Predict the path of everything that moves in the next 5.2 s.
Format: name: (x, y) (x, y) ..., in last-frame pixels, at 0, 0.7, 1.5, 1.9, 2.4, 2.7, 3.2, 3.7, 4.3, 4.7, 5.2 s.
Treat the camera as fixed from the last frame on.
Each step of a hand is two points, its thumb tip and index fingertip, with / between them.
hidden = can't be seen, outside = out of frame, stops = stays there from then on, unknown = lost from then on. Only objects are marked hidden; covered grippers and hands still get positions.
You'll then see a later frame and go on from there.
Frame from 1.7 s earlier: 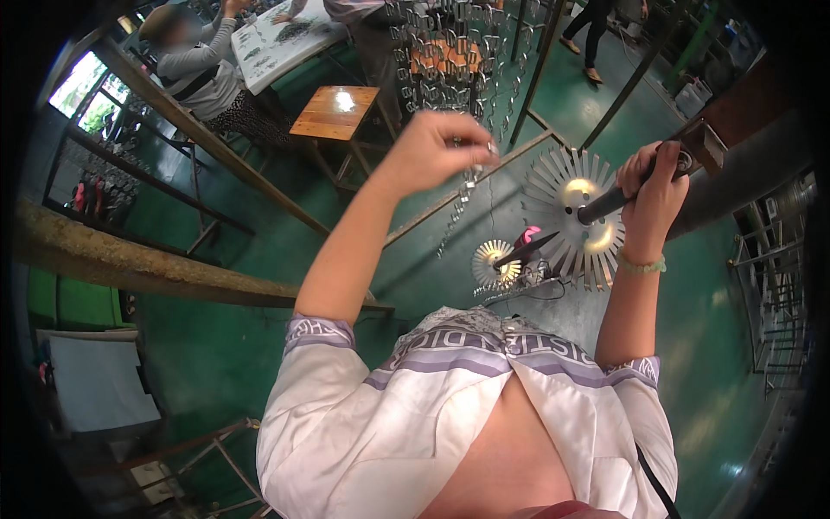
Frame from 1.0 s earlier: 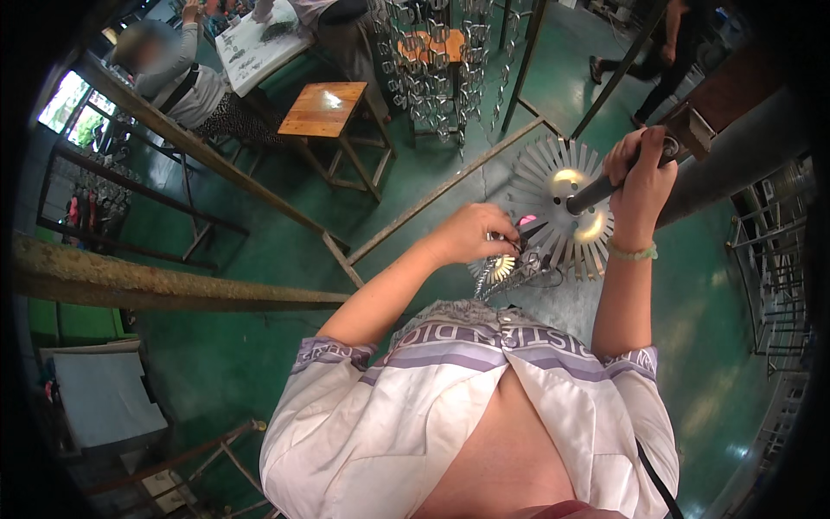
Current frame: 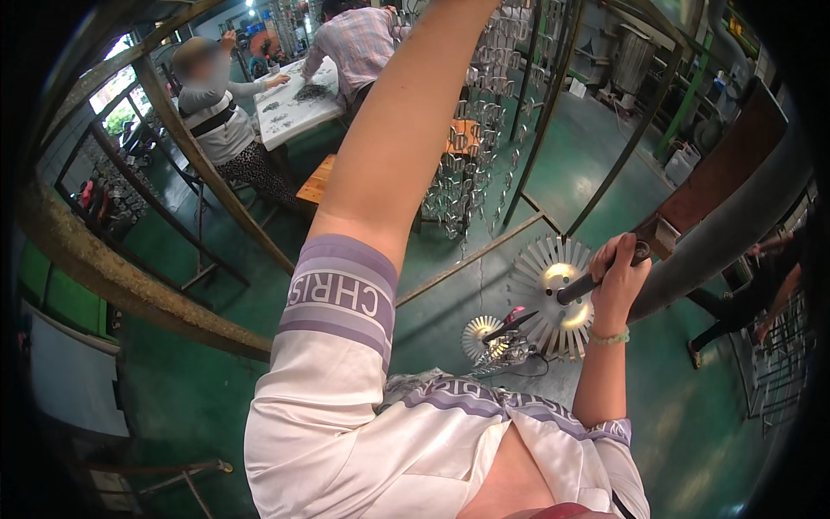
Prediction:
metal rack pole with two spoked discs and hook: (564, 296) (562, 295) (559, 296) (564, 295) (564, 298) (566, 297) (563, 295) (562, 294) (561, 292) (556, 295) (543, 299)
string of metal buckles: hidden (467, 224) (477, 355) hidden hidden hidden hidden hidden hidden hidden hidden
string of metal buckles: hidden hidden hidden hidden hidden hidden (480, 161) (473, 297) (477, 344) hidden hidden
left hand: outside (520, 140)/(517, 130) (500, 335)/(502, 324) (502, 101)/(494, 96) outside outside outside (487, 258)/(487, 250) (492, 321)/(492, 314) (532, 262)/(531, 250) (609, 239)/(599, 226)
right hand: (626, 231)/(613, 256) (633, 223)/(618, 250) (630, 227)/(615, 255) (629, 227)/(616, 254) (626, 230)/(610, 256) (622, 228)/(609, 254) (621, 223)/(608, 252) (624, 226)/(612, 254) (620, 229)/(603, 255) (589, 241)/(589, 264) (545, 267)/(550, 271)

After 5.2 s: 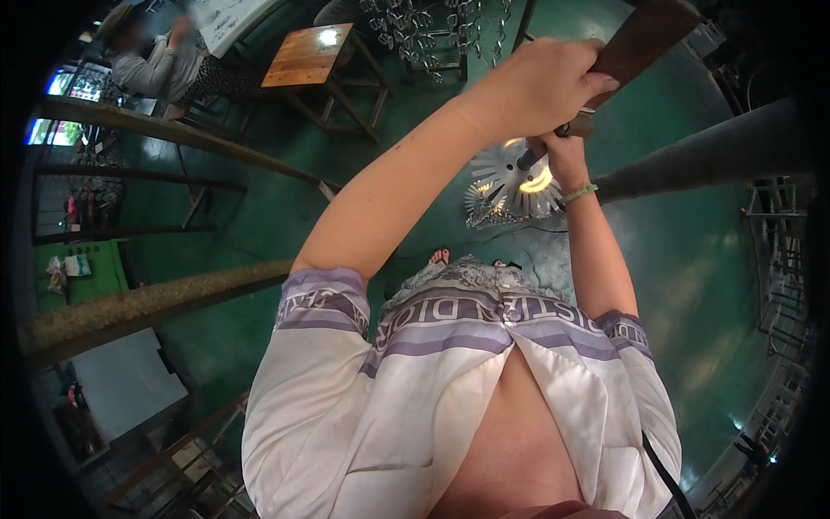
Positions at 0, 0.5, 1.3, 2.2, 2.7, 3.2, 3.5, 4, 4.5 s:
metal rack pole with two spoked discs and hook: (525, 163) (516, 167) (500, 170) (505, 176) (502, 167) stops
string of metal buckles: hidden hidden hidden hidden (423, 71) (455, 207) (461, 216) (467, 208) hidden
left hand: (611, 91)/(596, 71) (582, 106)/(569, 90) (505, 17)/outside unknown
right hand: (529, 120)/(537, 124) (515, 137)/(521, 131) (575, 26)/(582, 26) (583, 26)/(594, 32) (587, 21)/(598, 26) (599, 22)/(597, 17) (594, 17)/(592, 13) (587, 12)/(590, 12) (588, 26)/(597, 32)

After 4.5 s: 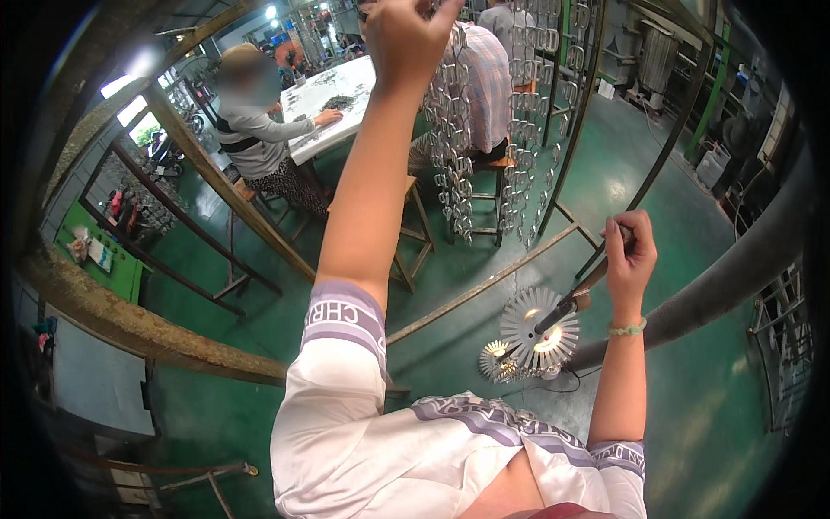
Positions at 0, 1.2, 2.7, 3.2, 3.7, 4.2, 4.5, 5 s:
string of metal buckles: hidden (497, 266) (497, 362) hidden hidden hidden hidden hidden
string of metal buckles: hidden hidden hidden hidden hidden (459, 165) (481, 249) (481, 351)
left hand: (457, 1)/outside (509, 213)/(509, 205) (498, 358)/(501, 348) outside outside (454, 0)/(451, 1) (482, 186)/(479, 181) (488, 340)/(488, 334)
right hand: (608, 224)/(613, 228) (614, 215)/(617, 216) (619, 220)/(619, 216) (609, 225)/(615, 228) (609, 229)/(614, 231) (612, 221)/(616, 224) (614, 220)/(616, 219) (628, 220)/(624, 213)

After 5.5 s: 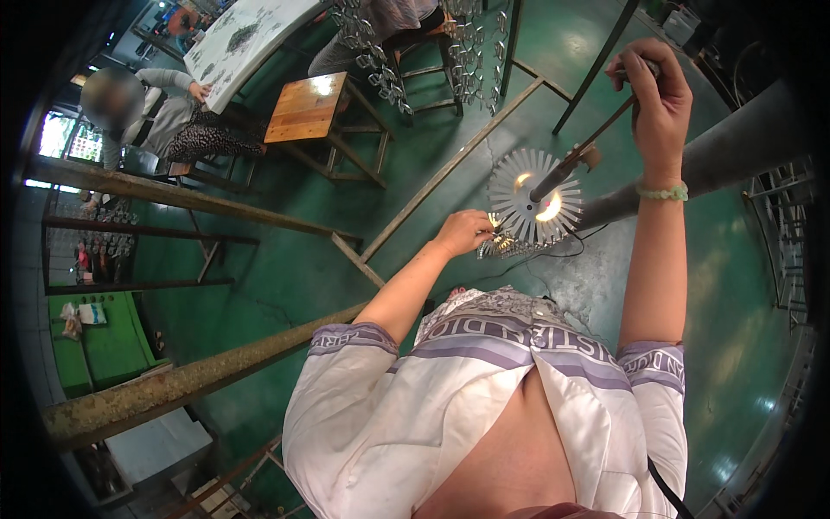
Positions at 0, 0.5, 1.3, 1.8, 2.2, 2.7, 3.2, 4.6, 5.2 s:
metal rack pole with two spoked discs and hook: (536, 196) (543, 198) (567, 211) (572, 209) (568, 210) (550, 213) (532, 209) (542, 203) (552, 211)
string of metal buckles: hidden hidden hidden hidden outside (468, 84) (454, 227) hidden hidden
right hand: (631, 62)/(625, 52) (622, 61)/(620, 56) (607, 66)/(617, 70) (616, 67)/(622, 71) (619, 64)/(625, 68) (632, 57)/(631, 51) (642, 55)/(632, 44) (616, 60)/(620, 65) (617, 69)/(622, 72)

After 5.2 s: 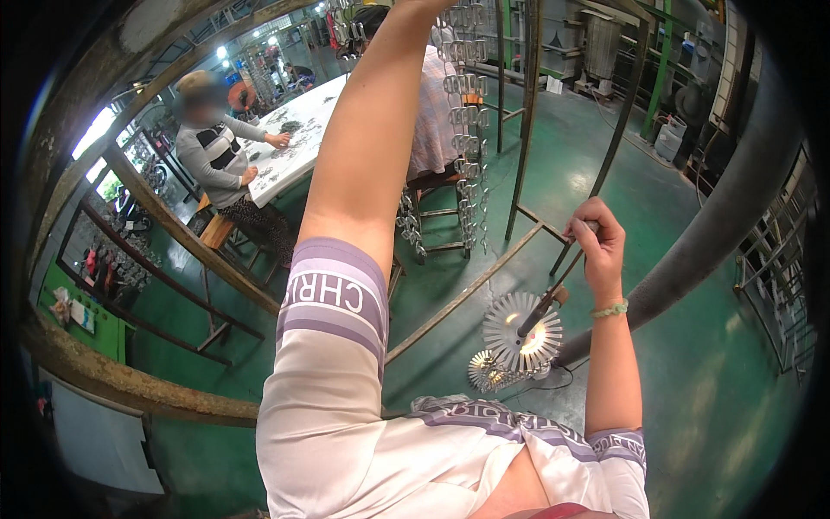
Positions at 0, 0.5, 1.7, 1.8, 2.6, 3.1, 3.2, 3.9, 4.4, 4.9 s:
string of metal buckles: hidden (493, 155) (453, 231) (444, 251) (470, 368) (475, 371) (476, 372) hidden hidden hidden
left hand: outside outside (452, 108)/(442, 102) (445, 139)/(435, 133) (473, 353)/(467, 349) (481, 357)/(478, 351) (483, 357)/(480, 352) (445, 224)/(443, 223) outside outside
right hand: (573, 224)/(576, 226) (576, 222)/(579, 224) (586, 212)/(585, 214) (585, 211)/(583, 212) (592, 207)/(583, 203) (591, 209)/(583, 207) (590, 209)/(583, 209) (579, 214)/(578, 216) (572, 218)/(574, 221) (588, 220)/(590, 223)

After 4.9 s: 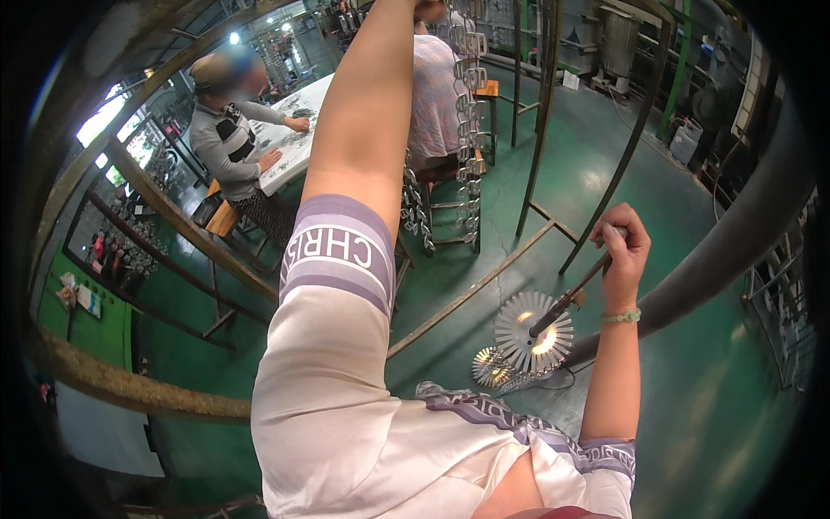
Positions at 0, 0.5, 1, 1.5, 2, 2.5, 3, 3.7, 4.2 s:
metal rack pole with two spoked discs and hook: (534, 332) (523, 330) (521, 331) (516, 329) (519, 325) (525, 322) (527, 329) (536, 328) (539, 327)
string of metal buckles: (464, 130) (460, 191) (453, 261) (465, 358) (483, 363) hidden hidden hidden hidden
string of metal buckles: hidden (475, 204) (475, 204) (475, 204) (475, 204) (475, 204) (475, 204) (478, 117) (481, 127)
left hand: outside (449, 26)/(443, 29) (466, 210)/(460, 203) (478, 340)/(477, 335) (489, 351)/(488, 345) (477, 298)/(477, 292) outside outside outside
right hand: (604, 228)/(606, 231) (611, 230)/(609, 232) (617, 225)/(609, 224) (619, 227)/(608, 224) (620, 232)/(609, 226) (610, 235)/(605, 234) stops

